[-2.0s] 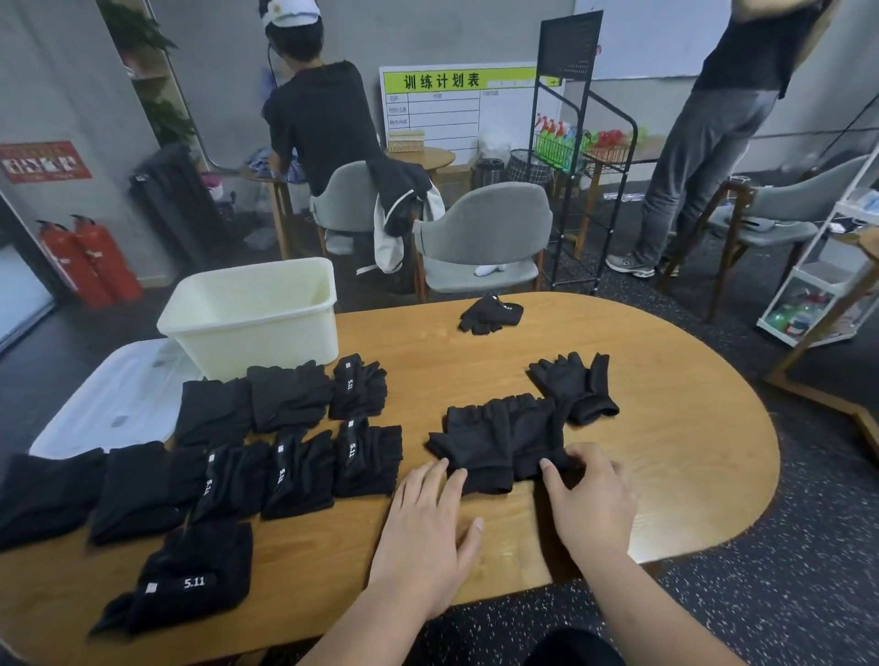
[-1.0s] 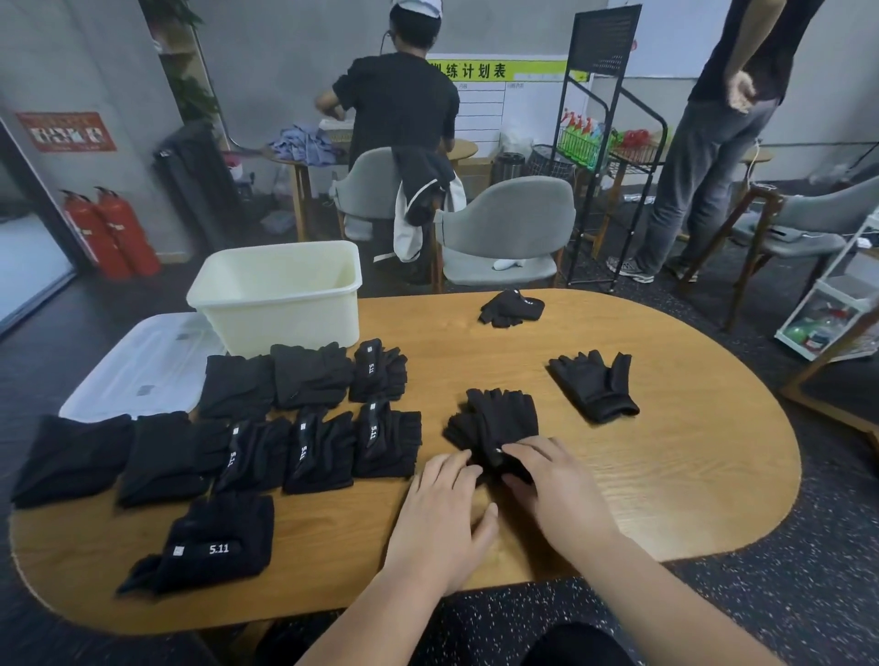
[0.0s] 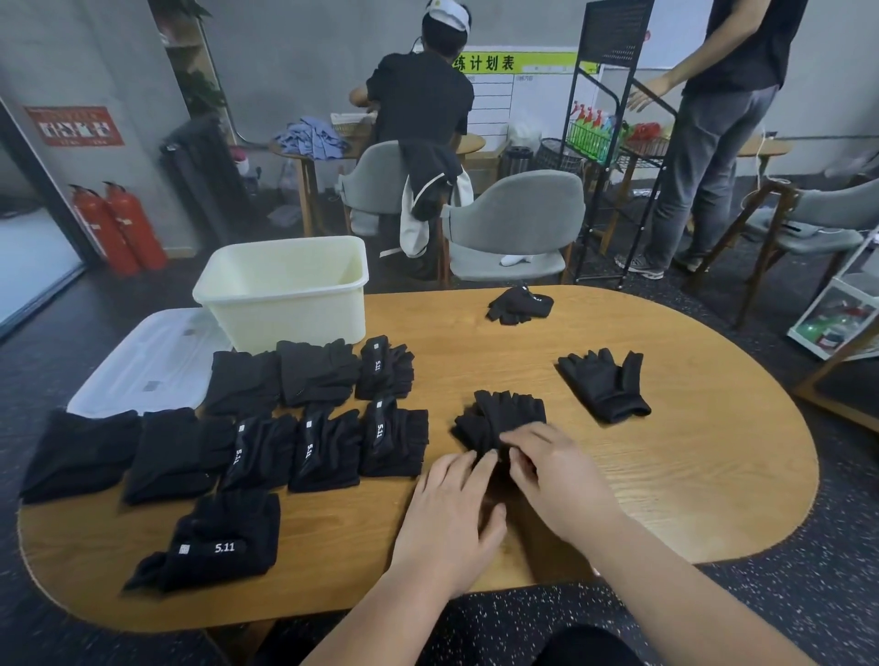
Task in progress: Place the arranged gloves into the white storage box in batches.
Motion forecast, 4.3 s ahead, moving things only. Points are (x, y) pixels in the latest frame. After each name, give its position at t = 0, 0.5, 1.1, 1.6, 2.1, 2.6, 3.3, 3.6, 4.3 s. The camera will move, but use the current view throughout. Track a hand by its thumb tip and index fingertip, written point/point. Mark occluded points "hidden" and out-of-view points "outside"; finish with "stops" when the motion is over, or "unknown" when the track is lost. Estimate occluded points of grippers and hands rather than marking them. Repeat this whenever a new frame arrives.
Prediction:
black fingerless glove: (481, 437) (481, 437) (481, 437) (506, 461) (510, 457) (518, 469) (519, 476) (515, 464) (517, 450)
black fingerless glove: (505, 426) (499, 416) (502, 438) (515, 465) (529, 458) (534, 478) (532, 484) (530, 469) (526, 455)
left hand: (500, 498)/(490, 444) (498, 498)/(486, 460) (492, 494)/(485, 449) (491, 494)/(489, 455) (503, 504)/(499, 463) (486, 487)/(482, 449) (491, 491)/(495, 476) (503, 496)/(494, 461) (522, 512)/(511, 448)
right hand: (516, 450)/(504, 434) (482, 430)/(482, 400) (491, 459)/(492, 417) (535, 494)/(528, 465) (537, 520)/(530, 484) (551, 490)/(551, 469) (556, 503)/(546, 477) (521, 502)/(522, 450) (528, 495)/(523, 442)

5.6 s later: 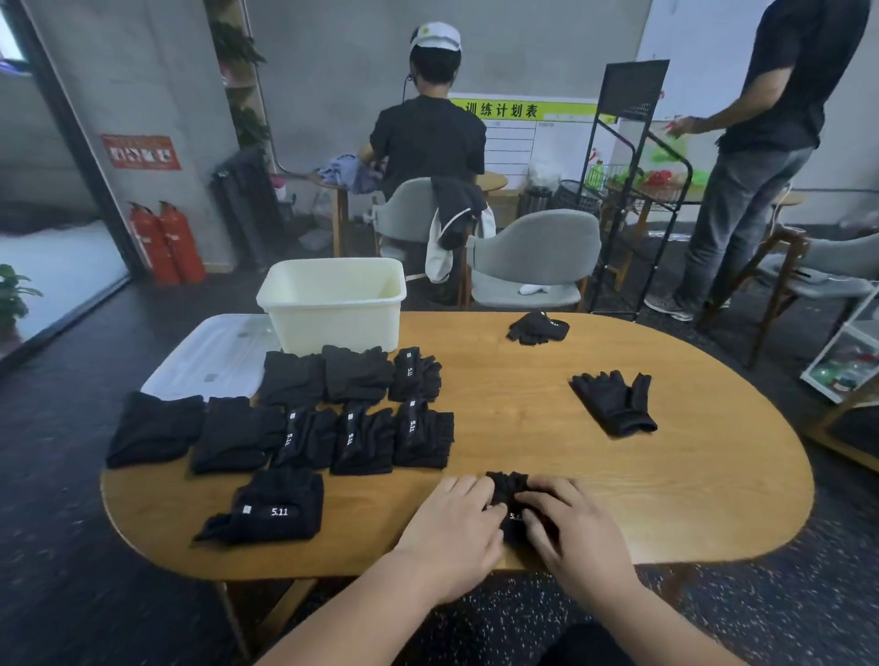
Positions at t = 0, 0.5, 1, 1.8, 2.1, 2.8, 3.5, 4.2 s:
black fingerless glove: (508, 500) (404, 504) (374, 499) stops
black fingerless glove: (511, 504) (407, 509) (377, 503) (372, 509) stops
black fingerless glove with 5.11 logo: (537, 328) (537, 328) (537, 328) (537, 328) (537, 328) (537, 328) (537, 328) (522, 368)
left hand: (505, 525)/(502, 498) (386, 535)/(388, 523) (373, 566)/(364, 498) (388, 521)/(388, 470) (463, 494)/(462, 446) (556, 444)/(544, 409) (541, 416)/(520, 379) (525, 415)/(519, 386)
right hand: (529, 513)/(520, 498) (423, 535)/(409, 506) (376, 564)/(382, 497) (414, 528)/(404, 476) (471, 498)/(463, 455) (577, 434)/(581, 407) (529, 348)/(538, 328) (524, 394)/(521, 371)

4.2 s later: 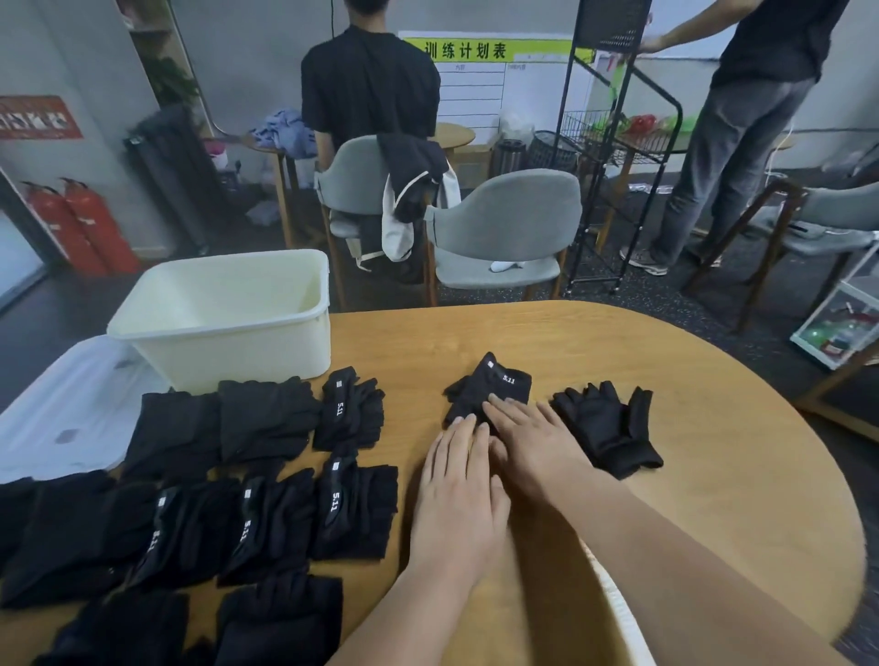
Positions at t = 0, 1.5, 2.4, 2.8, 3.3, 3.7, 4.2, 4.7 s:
black fingerless glove with 5.11 logo: (489, 390) (522, 481) (516, 490) (516, 500) (493, 522) stops
black fingerless glove: (607, 428) (607, 428) (607, 428) (607, 428) (607, 428) (619, 452) (607, 473) (596, 486)
left hand: (491, 473)/(482, 426) (499, 531)/(519, 475) (514, 545)/(490, 502) (522, 564)/(514, 512) (517, 574)/(512, 537) (515, 576)/(516, 547) (511, 581)/(512, 545) (494, 606)/(490, 541)
right hand: (491, 430)/(488, 394) (585, 510)/(575, 483) (546, 517)/(542, 480) (544, 518)/(548, 470) (586, 499)/(604, 465) (596, 511)/(608, 482) (580, 548)/(577, 525) (648, 551)/(682, 552)

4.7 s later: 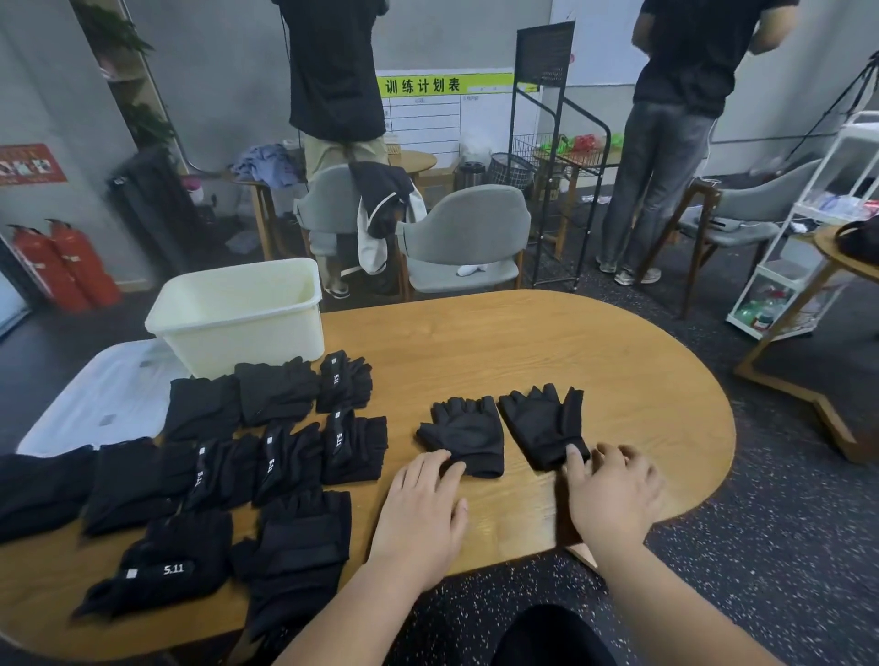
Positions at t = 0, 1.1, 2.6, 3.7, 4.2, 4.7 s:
black fingerless glove with 5.11 logo: (466, 435) (466, 435) (466, 435) (466, 435) (464, 454) (464, 451)
black fingerless glove: (545, 426) (464, 423) (464, 422) (464, 431) (472, 450) (473, 447)
left hand: (462, 491)/(459, 454) (457, 492)/(455, 474) (456, 488)/(457, 469) (442, 479)/(442, 455) (458, 483)/(458, 449) (470, 500)/(477, 479)
right hand: (574, 450)/(603, 454) (479, 468)/(463, 441) (452, 425)/(450, 398) (440, 435)/(450, 399) (488, 455)/(481, 430) (492, 487)/(491, 461)

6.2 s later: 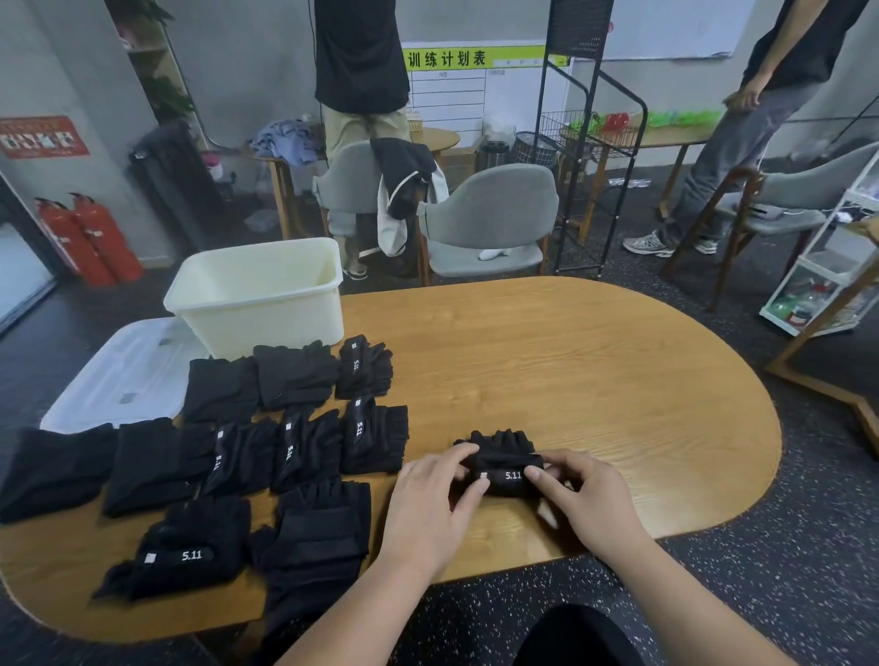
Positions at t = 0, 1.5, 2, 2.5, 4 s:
black fingerless glove with 5.11 logo: (500, 464) (496, 444) (498, 480) (484, 478) (416, 376)
black fingerless glove: (504, 459) (500, 441) (502, 477) (489, 477) (421, 376)
left hand: (483, 474)/(473, 438) (500, 493)/(491, 437) (485, 473)/(488, 461) (477, 470)/(485, 444) (404, 455)/(383, 411)
right hand: (531, 471)/(531, 461) (520, 482)/(510, 432) (503, 484)/(508, 481) (493, 490)/(491, 442) (406, 404)/(419, 373)

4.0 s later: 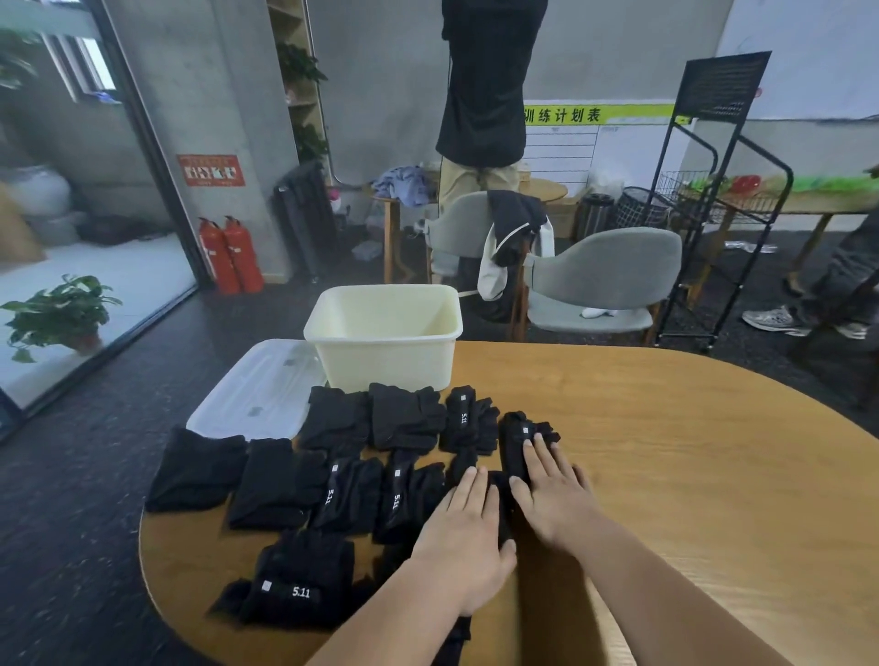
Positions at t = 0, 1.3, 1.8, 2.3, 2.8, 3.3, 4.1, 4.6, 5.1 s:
white plastic storage box: (385, 335) (385, 335) (389, 334) (400, 300) (529, 322) (679, 440) (685, 496) (703, 498) (703, 498)
left hand: (514, 533)/(493, 476) (359, 369)/(343, 337) (336, 329)/(295, 311) (351, 296)/(330, 291) (472, 347)/(445, 309) (653, 502)/(596, 424) (687, 569)/(630, 490) (571, 547)/(525, 466) (411, 553)/(394, 494)
right hand: (515, 473)/(529, 439) (443, 353)/(463, 324) (439, 325)/(463, 323) (448, 300)/(463, 290) (604, 353)/(636, 304) (860, 535)/outside (870, 603)/outside (632, 527)/(663, 455) (438, 574)/(434, 498)

